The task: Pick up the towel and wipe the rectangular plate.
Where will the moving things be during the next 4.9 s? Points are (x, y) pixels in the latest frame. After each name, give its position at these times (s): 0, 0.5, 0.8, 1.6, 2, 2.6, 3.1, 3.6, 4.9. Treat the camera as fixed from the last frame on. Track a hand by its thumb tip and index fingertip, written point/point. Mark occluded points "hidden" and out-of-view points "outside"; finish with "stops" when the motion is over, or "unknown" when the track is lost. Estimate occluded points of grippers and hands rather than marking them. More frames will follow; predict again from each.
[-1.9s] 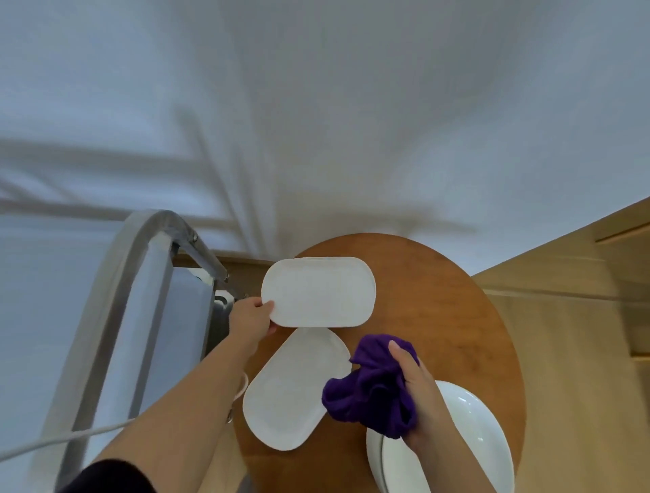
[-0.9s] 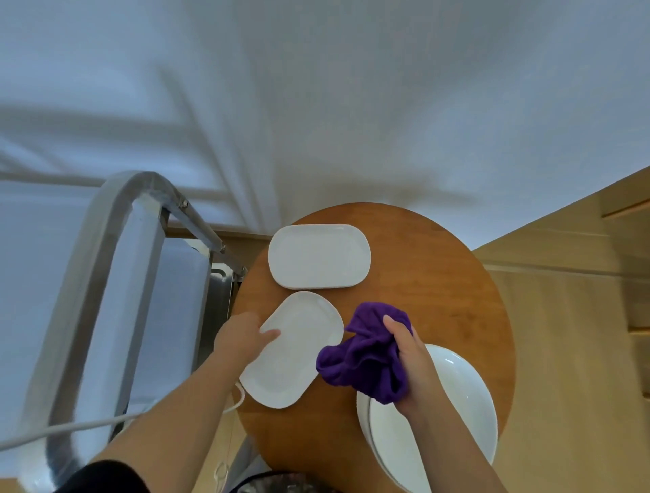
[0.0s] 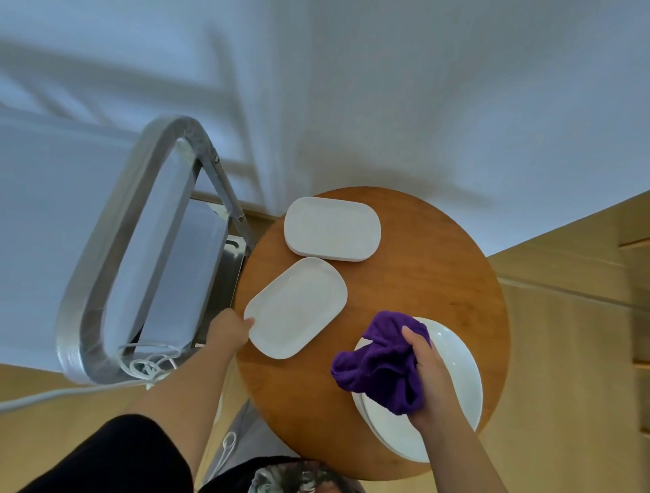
purple towel: (382, 365) (372, 366) (381, 362) (439, 267) (438, 245) (357, 310) (421, 297) (398, 325) (427, 345)
white rectangular plate: (296, 307) (300, 299) (297, 301) (368, 274) (418, 329) (427, 348) (355, 244) (337, 340) (352, 351)
left hand: (253, 316)/(243, 323) (251, 299)/(248, 307) (248, 287)/(256, 293) (257, 191)/(302, 213) (224, 186)/(316, 186) (230, 151)/(328, 221) (263, 181)/(282, 177) (265, 168)/(316, 212) (262, 181)/(296, 256)
right hand: (395, 329)/(387, 327) (384, 330)/(379, 326) (400, 322)/(381, 326) (405, 263)/(459, 189) (363, 198)/(411, 113) (302, 396)/(268, 314) (417, 325)/(418, 273) (404, 358)/(363, 317) (380, 337)/(392, 291)

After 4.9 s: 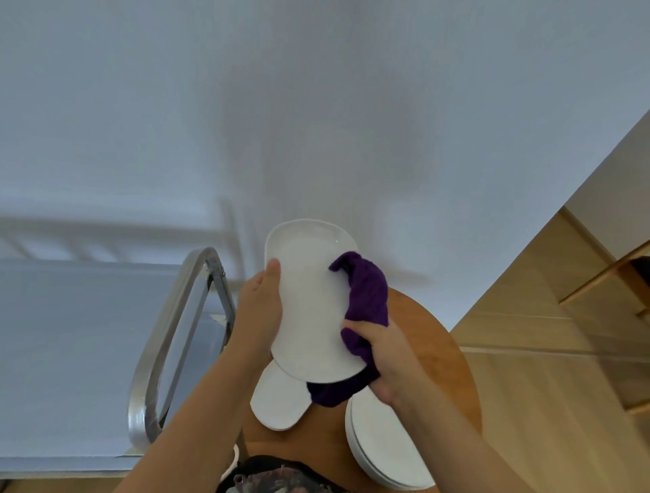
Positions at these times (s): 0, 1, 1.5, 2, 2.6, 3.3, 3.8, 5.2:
purple towel: (362, 325) (412, 313) (366, 338) (405, 397) (456, 279) (375, 262) (390, 279) (355, 354)
white rectangular plate: (316, 301) (335, 321) (358, 274) (352, 338) (341, 300) (348, 312) (349, 293) (308, 303)
left hand: (274, 255)/(291, 283) (296, 271)/(305, 280) (307, 267)/(326, 269) (304, 308)/(296, 274) (309, 297)/(313, 277) (311, 262)/(338, 281) (302, 254)/(331, 282) (274, 308)/(275, 310)
right hand: (337, 323)/(340, 303) (382, 309)/(386, 302) (352, 310)/(362, 306) (382, 366)/(374, 373) (478, 269)/(447, 259) (339, 259)/(338, 256) (363, 279)/(363, 283) (362, 333)/(354, 341)

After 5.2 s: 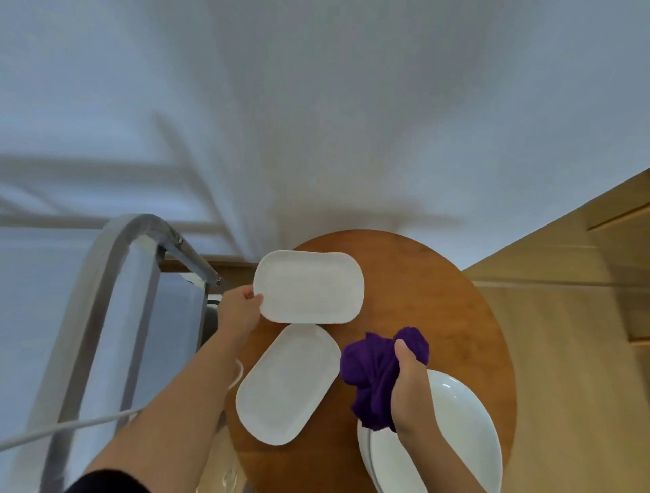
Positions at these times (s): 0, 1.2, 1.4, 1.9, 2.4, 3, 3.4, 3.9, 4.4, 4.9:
purple towel: (379, 374) (371, 374) (370, 388) (372, 407) (382, 402) (442, 420) (450, 347) (420, 410) (574, 352) (450, 430)
white rectangular plate: (288, 383) (288, 383) (290, 377) (287, 377) (338, 388) (387, 407) (372, 393) (378, 363) (385, 350) (423, 346)
left hand: (260, 292)/(262, 290) (247, 397)/(230, 396) (244, 398)/(230, 400) (235, 377)/(238, 382) (275, 369)/(300, 358) (265, 442)/(324, 390) (193, 443)/(266, 414) (226, 412)/(288, 388) (206, 373)/(289, 335) (245, 354)/(328, 320)
right hand: (390, 345)/(375, 348) (380, 340)/(372, 364) (379, 350)/(371, 377) (381, 367)/(363, 402) (340, 427)/(359, 391) (337, 391)/(332, 289) (445, 294)/(482, 244) (431, 356)/(459, 340) outside (335, 410)/(374, 279)

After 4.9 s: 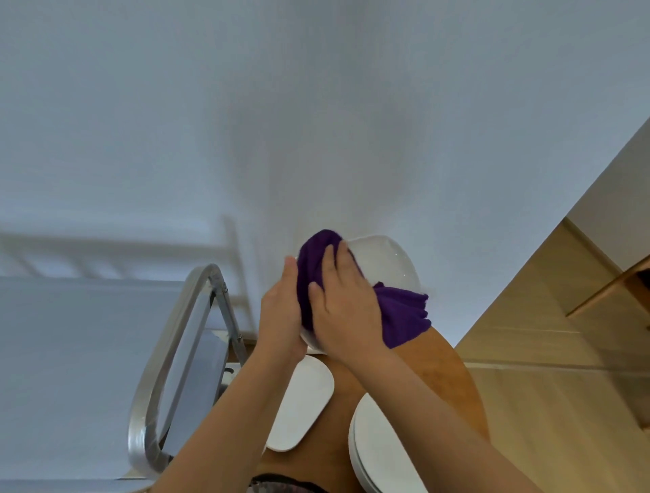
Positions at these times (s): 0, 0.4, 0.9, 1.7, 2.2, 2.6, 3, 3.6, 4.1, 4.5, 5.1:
purple towel: (357, 295) (358, 333) (377, 326) (415, 266) (369, 346) (390, 335) (399, 339) (435, 323) (404, 319) (362, 350) (387, 283)
white rectangular plate: (360, 293) (358, 304) (344, 292) (338, 313) (334, 371) (343, 334) (340, 297) (374, 305) (354, 310) (338, 277) (346, 301)
left hand: (288, 255)/(314, 263) (289, 269)/(312, 293) (281, 249)/(316, 269) (321, 315)/(324, 293) (317, 346)/(343, 327) (319, 328)/(343, 304) (310, 299)/(329, 274) (324, 262)/(361, 275) (335, 257)/(366, 275) (314, 236)/(340, 243) (335, 252)/(359, 261)
right hand: (315, 278)/(328, 240) (301, 383)/(296, 331) (374, 344)/(378, 335) (408, 250)/(401, 259) (310, 341)/(302, 293) (333, 300)/(340, 289) (388, 260)/(387, 264) (418, 240)/(421, 243) (394, 240)/(401, 220) (373, 289)/(387, 264) (375, 219)/(369, 196)

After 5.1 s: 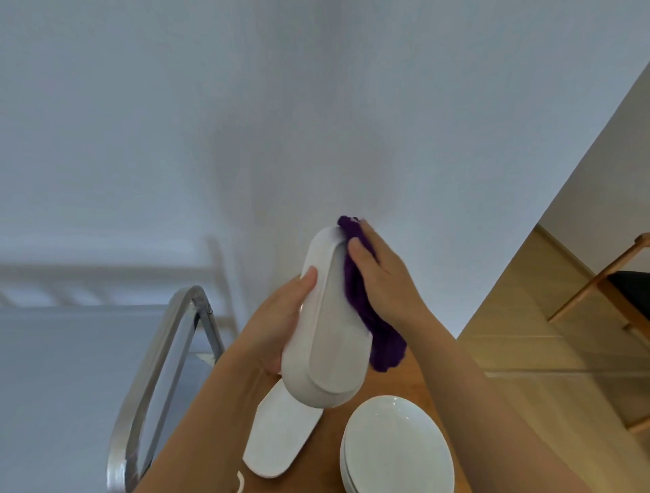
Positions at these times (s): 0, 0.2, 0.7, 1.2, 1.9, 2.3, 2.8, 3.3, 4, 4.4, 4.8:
purple towel: (368, 297) (321, 274) (316, 345) (374, 331) (318, 396) (373, 366) (394, 326) (341, 308) (301, 354) (330, 390) (336, 409)
white rectangular plate: (329, 316) (321, 325) (306, 295) (311, 301) (313, 309) (324, 302) (289, 299) (310, 311) (314, 314) (289, 306) (293, 307)
left hand: (316, 269)/(339, 276) (307, 262)/(334, 265) (271, 253)/(304, 270) (281, 255)/(307, 267) (348, 320)/(356, 288) (361, 342)/(357, 287) (254, 290)/(276, 287) (267, 291)/(306, 290) (272, 300)/(305, 322) (275, 311)/(290, 321) (279, 322)/(284, 335)
right hand: (353, 236)/(347, 214) (308, 268)/(299, 235) (298, 363)/(296, 321) (381, 282)/(374, 259) (372, 294)/(334, 304) (373, 292)/(367, 292) (431, 234)/(418, 248) (331, 277)/(356, 263) (276, 357)/(275, 334) (328, 356)/(334, 345) (339, 379)/(346, 377)

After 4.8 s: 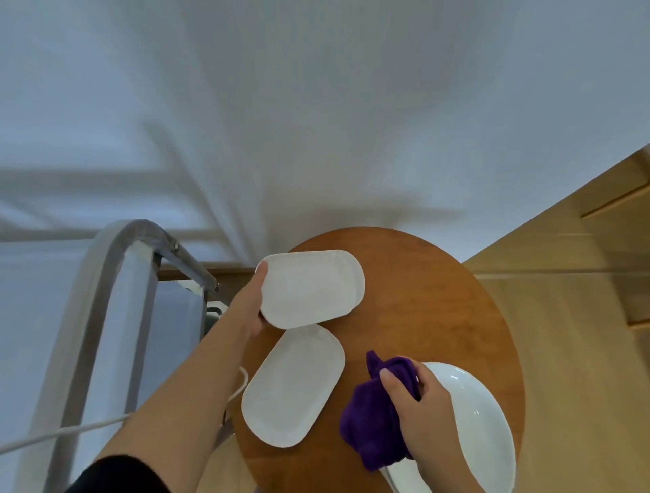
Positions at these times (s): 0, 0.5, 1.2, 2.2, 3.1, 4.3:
purple towel: (378, 415) (363, 379) (367, 396) (380, 433) (298, 418) (439, 464)
white rectangular plate: (294, 385) (294, 385) (294, 385) (292, 376) (378, 394) (355, 390)
left hand: (281, 264)/(290, 278) (278, 274)/(264, 276) (262, 407)/(243, 420) (243, 401)/(240, 403) (237, 408)/(275, 378) (179, 369)/(223, 397)
right hand: (379, 366)/(390, 365) (365, 345)/(375, 335) (370, 357)/(381, 345) (379, 390)/(389, 377) outside/(245, 398) outside/(421, 433)

